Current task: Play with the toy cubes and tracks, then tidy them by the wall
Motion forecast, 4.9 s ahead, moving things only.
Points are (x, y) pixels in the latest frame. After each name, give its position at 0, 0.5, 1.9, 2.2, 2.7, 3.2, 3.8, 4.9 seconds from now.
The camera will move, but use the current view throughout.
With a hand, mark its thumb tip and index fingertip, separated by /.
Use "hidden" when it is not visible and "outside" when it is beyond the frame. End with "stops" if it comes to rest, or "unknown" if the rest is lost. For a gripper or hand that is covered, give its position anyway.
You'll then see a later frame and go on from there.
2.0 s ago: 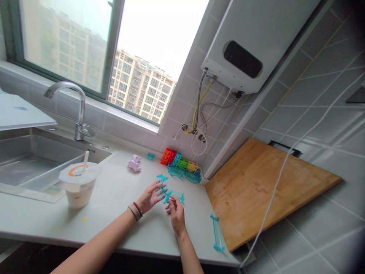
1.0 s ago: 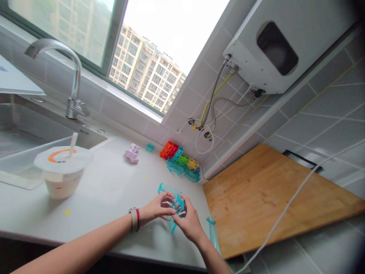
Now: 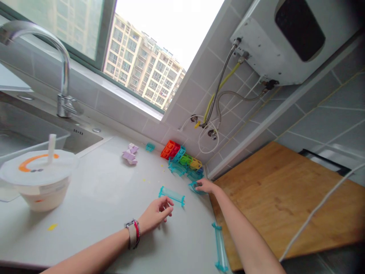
straight teal track piece: (220, 247) (220, 247) (222, 243) (222, 237) (215, 230) (185, 198) stops
left hand: (175, 208)/(172, 208) (172, 207)/(172, 203) (175, 211)/(179, 208) (174, 203)/(184, 189) (189, 195)/(187, 183) (180, 189)/(179, 184) (183, 195)/(180, 188) (183, 194)/(181, 188)
right hand: (193, 184)/(193, 182) (197, 185)/(197, 182) (226, 252)/(222, 244) (224, 242)/(220, 237) (218, 240)/(217, 228) (190, 200)/(189, 193) (188, 202)/(188, 198) (188, 202)/(186, 198)

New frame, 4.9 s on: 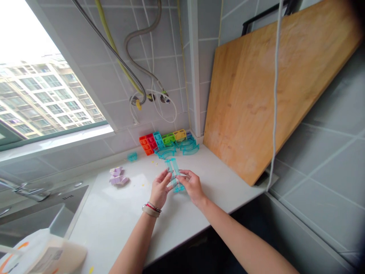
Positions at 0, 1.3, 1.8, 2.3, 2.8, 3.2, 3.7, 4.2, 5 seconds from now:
straight teal track piece: (173, 176) (207, 150) (202, 146) (206, 151) stops
straight teal track piece: (177, 174) (208, 148) (203, 144) (208, 149) stops
lilac twist cube puzzle: (119, 177) (119, 177) (119, 177) (119, 177) (129, 175) (164, 168) (167, 170) (164, 172) (167, 169)
left hand: (172, 174)/(170, 169) (169, 172)/(177, 176) (171, 175)/(177, 179) (132, 172)/(126, 168) (136, 178)/(132, 175) (155, 175)/(156, 171) (153, 171)/(161, 167) (160, 175)/(155, 169) (160, 173)/(158, 169)
right hand: (179, 176)/(179, 173) (208, 150)/(209, 150) (198, 150)/(196, 145) (170, 186)/(166, 188) (169, 184)/(167, 187) (176, 164)/(175, 159) (174, 167)/(176, 165) (171, 178)/(174, 164) (172, 178)/(171, 164)

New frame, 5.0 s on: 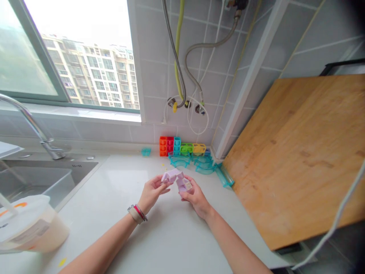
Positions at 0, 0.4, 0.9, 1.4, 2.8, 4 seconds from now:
lilac twist cube puzzle: (177, 180) (178, 182) (178, 182) (177, 183) (172, 182) (166, 184)
left hand: (170, 183)/(168, 177) (171, 183)/(173, 180) (172, 184)/(173, 178) (170, 183)/(172, 176) (164, 179)/(175, 178) (173, 187)/(175, 181)
right hand: (181, 194)/(183, 177) (181, 189)/(184, 178) (182, 187)/(185, 179) (180, 188)/(182, 180) (175, 197)/(182, 178) (180, 190)/(179, 187)

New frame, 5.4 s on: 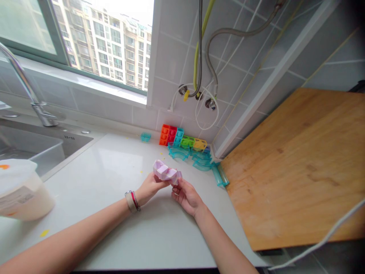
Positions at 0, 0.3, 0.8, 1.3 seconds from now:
lilac twist cube puzzle: (167, 173) (167, 173) (167, 173) (170, 181)
left hand: (174, 181)/(173, 173) (173, 181)/(173, 171) (172, 189)/(174, 169) (171, 180)/(172, 172)
right hand: (180, 178)/(176, 181) (180, 179)/(178, 182) (179, 181)/(179, 175) (181, 179)/(181, 175)

